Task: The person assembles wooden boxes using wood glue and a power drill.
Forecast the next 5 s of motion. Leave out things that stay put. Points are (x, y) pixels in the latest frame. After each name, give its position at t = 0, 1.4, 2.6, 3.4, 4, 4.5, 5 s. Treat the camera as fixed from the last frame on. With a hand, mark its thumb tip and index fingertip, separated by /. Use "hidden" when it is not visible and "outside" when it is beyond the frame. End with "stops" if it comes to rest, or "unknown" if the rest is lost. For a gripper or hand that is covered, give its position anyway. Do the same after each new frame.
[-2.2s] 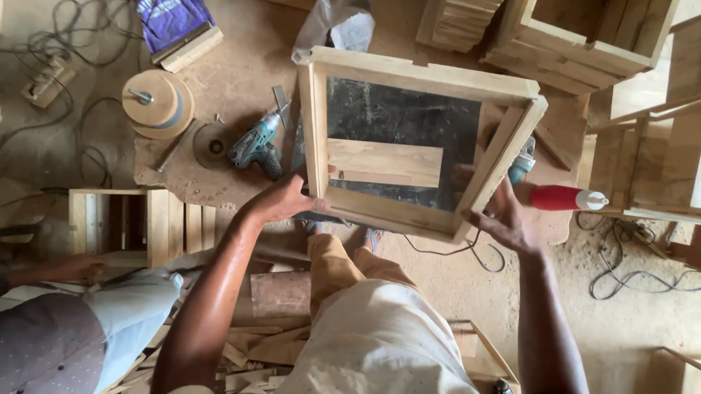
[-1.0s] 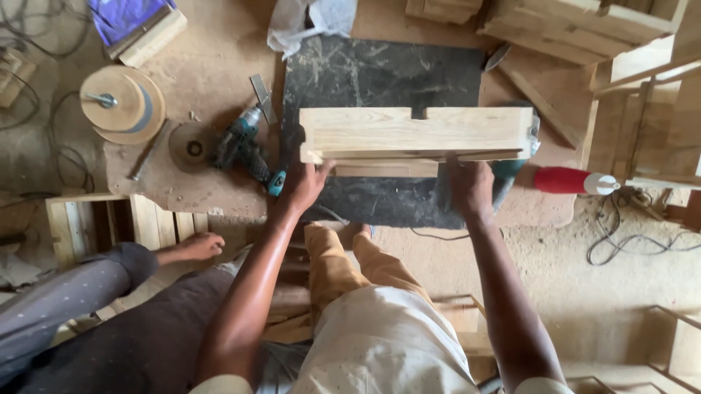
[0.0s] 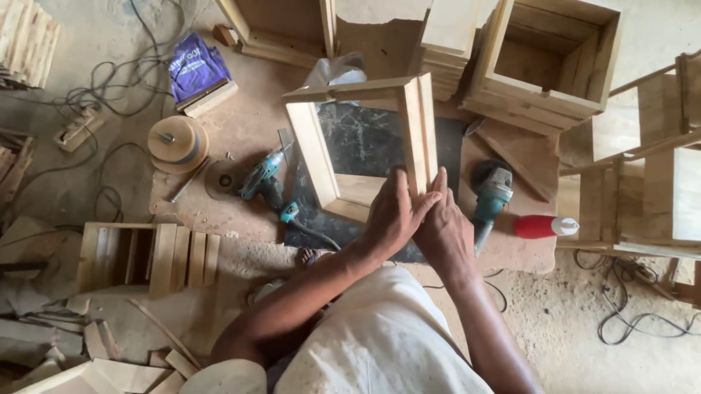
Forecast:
notched wooden box frame: (364, 148) (399, 188) (387, 191) (393, 196) (385, 187) stops
left hand: (439, 200)/(412, 175) (339, 207)/(331, 198) (338, 202)/(334, 191) (336, 204)/(329, 197) (338, 208)/(321, 203) (337, 201)/(326, 192) (338, 204)/(328, 198)
right hand: (413, 215)/(444, 174) (435, 203)/(442, 198) (436, 200)/(436, 192) (439, 204)/(443, 197) (439, 203)/(445, 196) (438, 201)/(441, 199) (438, 203)/(440, 200)

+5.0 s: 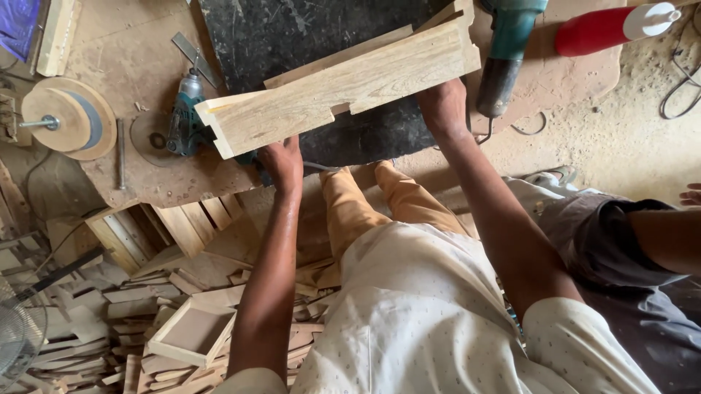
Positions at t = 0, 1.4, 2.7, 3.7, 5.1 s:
left hand: (293, 127)/(278, 124) (290, 125)/(277, 116) (356, 98)/(341, 63) (355, 104)/(342, 60) (334, 98)/(332, 55)

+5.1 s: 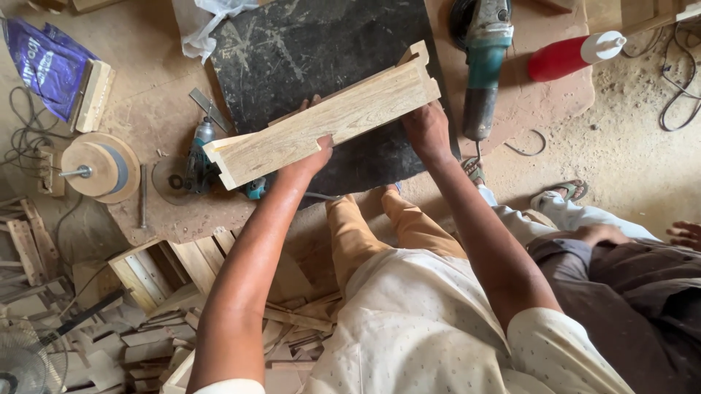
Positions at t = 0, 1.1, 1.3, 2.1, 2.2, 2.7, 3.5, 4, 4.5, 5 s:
notched wooden box frame: (323, 120) (314, 132) (312, 132) (294, 133) (294, 136) (365, 117) (424, 65) (424, 53) (422, 57) (416, 65)
left hand: (325, 136)/(320, 99) (360, 127)/(351, 103) (359, 127)/(351, 102) (356, 139)/(348, 98) (356, 136)/(349, 100) (348, 123)/(339, 108) (360, 87)/(352, 88) (366, 80)/(358, 67) (375, 81)/(357, 65) (382, 85)/(362, 73)
right hand: (404, 111)/(405, 100) (406, 117)/(407, 105) (411, 118)/(411, 103) (417, 114)/(424, 96) (418, 113)/(425, 93) (412, 125)/(415, 114) (420, 109)/(419, 104) (428, 101)/(428, 95) (419, 102)/(419, 98) (413, 104)/(414, 100)

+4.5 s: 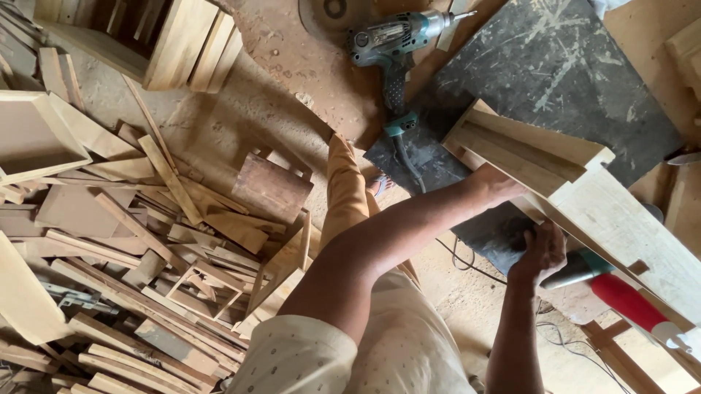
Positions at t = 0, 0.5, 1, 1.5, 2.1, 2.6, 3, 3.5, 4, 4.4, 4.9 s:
notched wooden box frame: (580, 202) (577, 205) (573, 201) (568, 197) (555, 210) (522, 187) (526, 178) (521, 166) (517, 161) (509, 158) (498, 151)
left hand: (524, 156)/(545, 137) (535, 173)/(541, 148) (546, 172)/(546, 150) (541, 167)/(551, 152) (520, 181)/(540, 163) (497, 164)/(531, 154) (492, 162)/(528, 140) (478, 144)/(516, 127) (480, 143)/(499, 127) (476, 134)/(497, 115) (475, 134)/(481, 119)
right hand: (546, 225)/(547, 221) (548, 224)/(546, 220) (545, 224)/(543, 219) (544, 221)/(543, 216) (524, 225)/(537, 223) (528, 226)/(531, 223) (539, 232)/(540, 233) (495, 194)/(537, 171) (495, 185)/(525, 165) (499, 186)/(521, 168) (495, 184)/(518, 164)

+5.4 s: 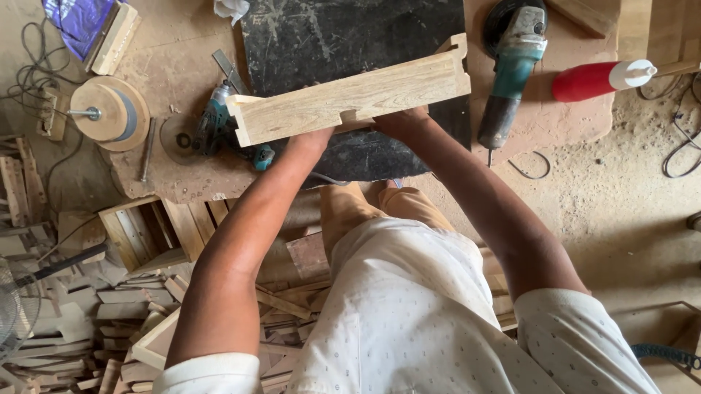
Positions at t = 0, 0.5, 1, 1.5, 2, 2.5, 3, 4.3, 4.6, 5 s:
notched wooden box frame: (348, 97) (335, 100) (338, 99) (340, 96) (334, 92) (330, 95) (320, 99) (329, 114) (403, 85) (402, 73)
left hand: (331, 108)/(327, 90) (324, 114)/(326, 83) (325, 109)/(326, 80) (325, 109)/(327, 76) (324, 105)/(327, 74) (344, 126)/(345, 76) (343, 127)/(345, 80) (342, 110)/(341, 82) (354, 95)/(342, 75) (349, 89)/(358, 83)
right hand: (367, 113)/(364, 81) (382, 109)/(376, 93) (385, 109)/(372, 94) (386, 107)/(373, 92) (381, 104)/(380, 95) (381, 103)/(376, 93) (382, 148)/(378, 125) (412, 172)/(414, 156) (423, 169)/(420, 154) (429, 166)/(425, 151)

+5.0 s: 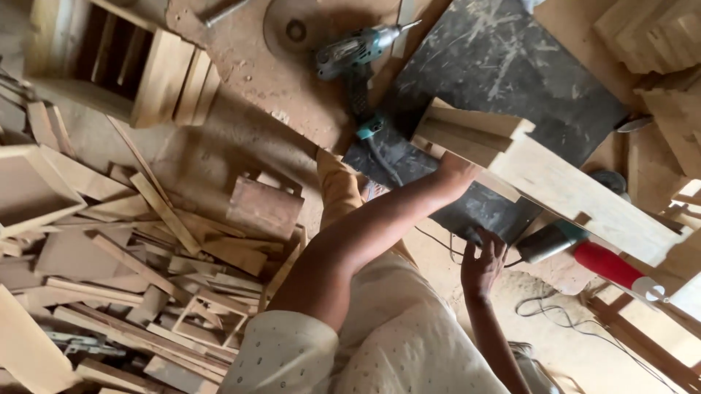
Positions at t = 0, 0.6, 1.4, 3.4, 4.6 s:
notched wooden box frame: (542, 181) (534, 193) (502, 173) hidden (517, 143)
red pneumatic nail gun: (440, 387) (440, 387) (440, 387) (440, 387) (504, 346)
left hand: (485, 148)/(493, 148) (471, 148)/(486, 149) (487, 166)/(512, 150) unknown
right hand: (471, 243)/(478, 231) (468, 250)/(476, 241) (470, 259)/(474, 248) (389, 338)/(390, 361) (493, 346)/(494, 345)

